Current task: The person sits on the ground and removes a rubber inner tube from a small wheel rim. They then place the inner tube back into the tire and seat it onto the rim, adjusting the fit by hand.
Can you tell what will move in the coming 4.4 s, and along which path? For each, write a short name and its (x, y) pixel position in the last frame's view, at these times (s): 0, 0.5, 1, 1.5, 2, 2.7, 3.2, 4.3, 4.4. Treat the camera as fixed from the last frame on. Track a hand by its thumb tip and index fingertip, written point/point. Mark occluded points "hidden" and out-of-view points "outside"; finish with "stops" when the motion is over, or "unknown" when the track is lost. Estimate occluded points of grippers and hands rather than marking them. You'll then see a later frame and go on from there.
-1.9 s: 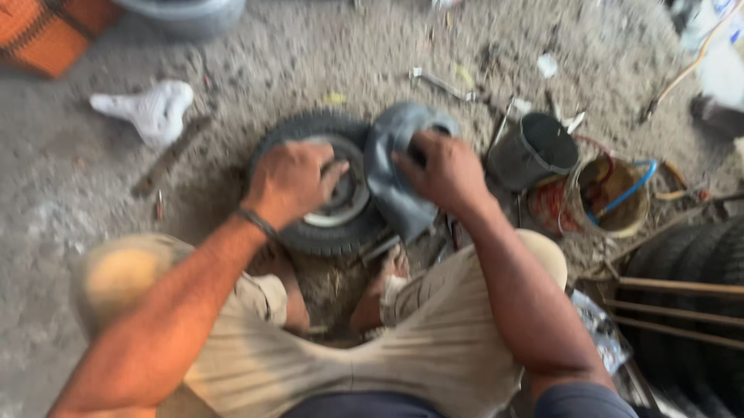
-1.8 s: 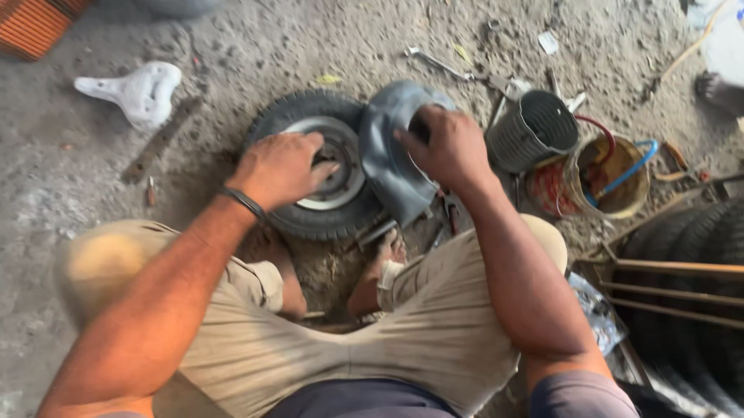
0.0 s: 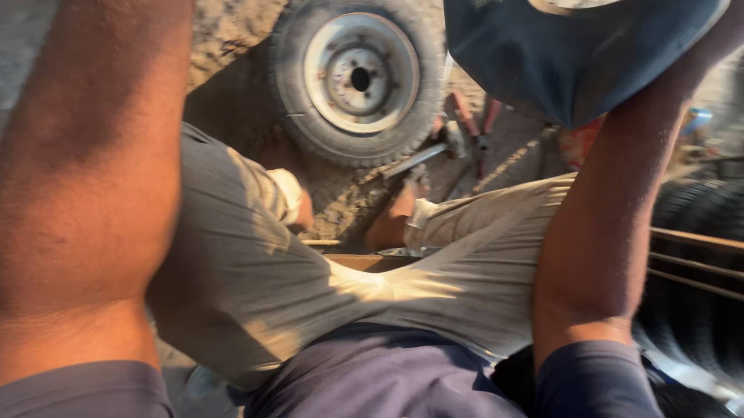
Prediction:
dark grey rubber inner tube: hidden outside (486, 54) (490, 43) stops

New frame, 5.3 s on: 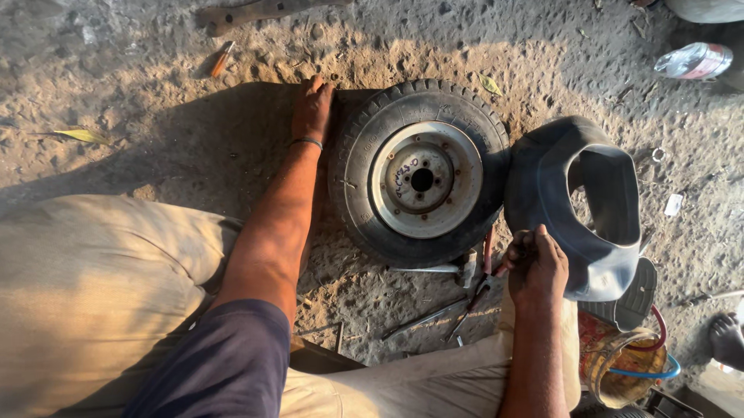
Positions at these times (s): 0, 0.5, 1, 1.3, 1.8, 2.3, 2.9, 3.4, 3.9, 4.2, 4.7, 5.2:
left hand: (334, 80)/(333, 81) (335, 77)/(334, 88) (328, 71)/(327, 75) (329, 68)/(333, 61) (329, 61)/(320, 65) (418, 201)/(421, 194) (441, 207)/(443, 199) (451, 192)/(457, 189) (440, 196)/(447, 192) (433, 203)/(443, 196) (432, 209)/(437, 203) (424, 207)/(429, 194)
right hand: (545, 228)/(531, 241) (545, 231)/(531, 243) (544, 231)/(529, 244) (541, 234)/(528, 247) (533, 239)/(520, 251) (524, 235)/(511, 249) (444, 222)/(464, 234) (452, 215)/(467, 232) (467, 178)/(478, 193) (466, 174)/(476, 185) (460, 175)/(471, 189) (501, 213)/(490, 209)

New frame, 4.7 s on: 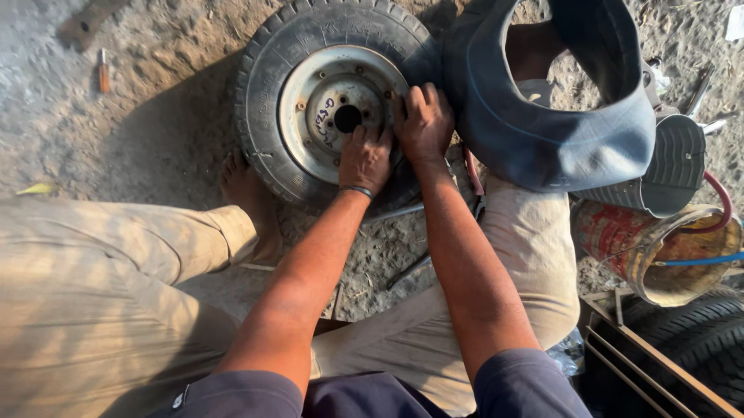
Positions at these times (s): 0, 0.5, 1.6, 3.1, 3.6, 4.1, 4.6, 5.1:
left hand: (385, 140)/(390, 130) (382, 140)/(383, 123) (387, 123)/(386, 113) (390, 125)/(384, 102) (390, 125)/(383, 104) (393, 126)/(384, 100) (391, 124)/(383, 101) (396, 120)/(390, 93)
right hand: (391, 89)/(410, 101) (444, 117)/(434, 116) (402, 117)/(405, 105) (392, 105)/(395, 112) stops

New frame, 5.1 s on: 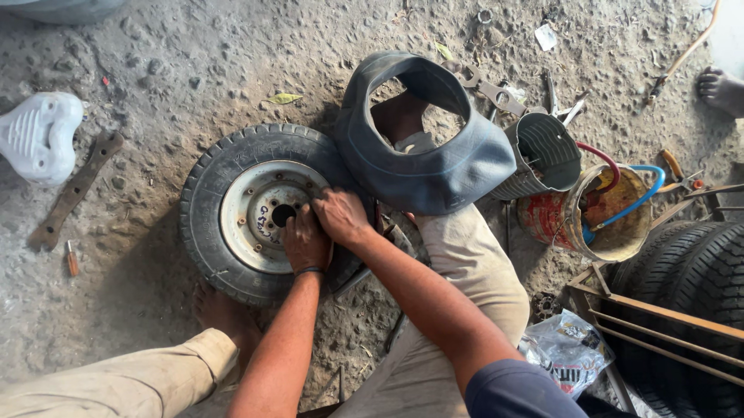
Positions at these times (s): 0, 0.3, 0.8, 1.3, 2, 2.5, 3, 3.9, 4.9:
left hand: (322, 213)/(307, 196) (326, 210)/(307, 191) (299, 214)/(306, 202) (310, 184)/(304, 182) (308, 187)/(304, 182) (307, 187)/(305, 183) (345, 188)/(342, 174) (311, 188)/(306, 182) (307, 200)/(305, 183)
right hand: (314, 204)/(316, 205) (311, 203)/(315, 205) (391, 191)/(396, 195) (354, 179)/(365, 180) (345, 185)/(356, 187) (349, 180)/(343, 174) (343, 172)/(343, 188) (357, 172)/(357, 181) (355, 176)/(355, 181)

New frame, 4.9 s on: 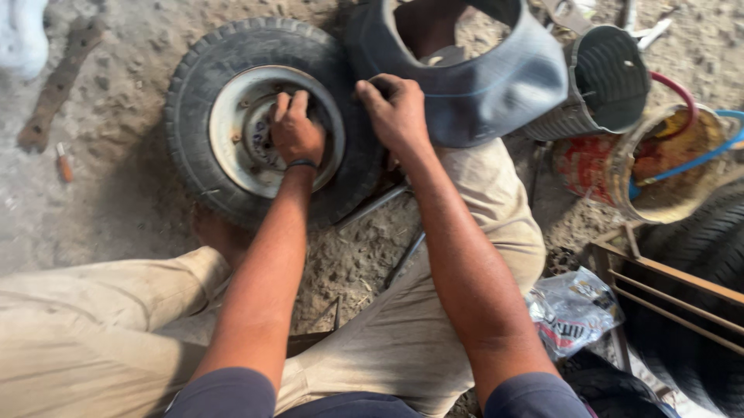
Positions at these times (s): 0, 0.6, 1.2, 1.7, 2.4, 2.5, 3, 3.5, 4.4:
left hand: (308, 114)/(305, 94) (318, 101)/(309, 87) (314, 155)/(319, 154) (316, 154)/(322, 153) (311, 158)/(319, 155) (314, 159)/(321, 155) (312, 161)/(320, 157) (304, 157)/(308, 155) (293, 158)/(293, 152)
right hand: (360, 84)/(360, 91) (350, 90)/(350, 81) (352, 73)/(365, 92) (348, 96)/(343, 93) (315, 153)/(314, 141) (316, 152)/(314, 141) (329, 148)/(326, 138) (320, 156)/(318, 151) (327, 157)/(324, 158)

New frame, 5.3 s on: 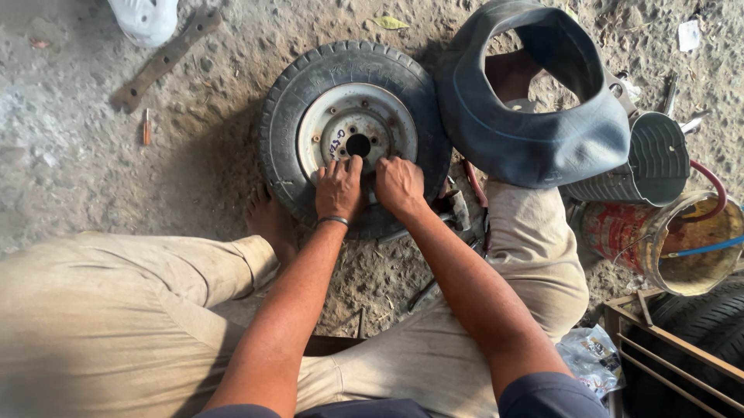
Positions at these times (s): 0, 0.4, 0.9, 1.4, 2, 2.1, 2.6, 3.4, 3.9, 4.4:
left hand: (353, 167)/(356, 161) (353, 164)/(355, 156) (354, 161)/(357, 154) (337, 156)/(330, 135) (342, 165)/(329, 138) (341, 164)/(329, 137) (341, 167)/(328, 141) stops
right hand: (382, 173)/(383, 174) (381, 171)/(382, 174) (379, 166)/(380, 171) (375, 165)/(374, 153) (351, 182)/(353, 177) (347, 181)/(348, 175) (347, 179)/(352, 177) (350, 180)/(355, 177) stops

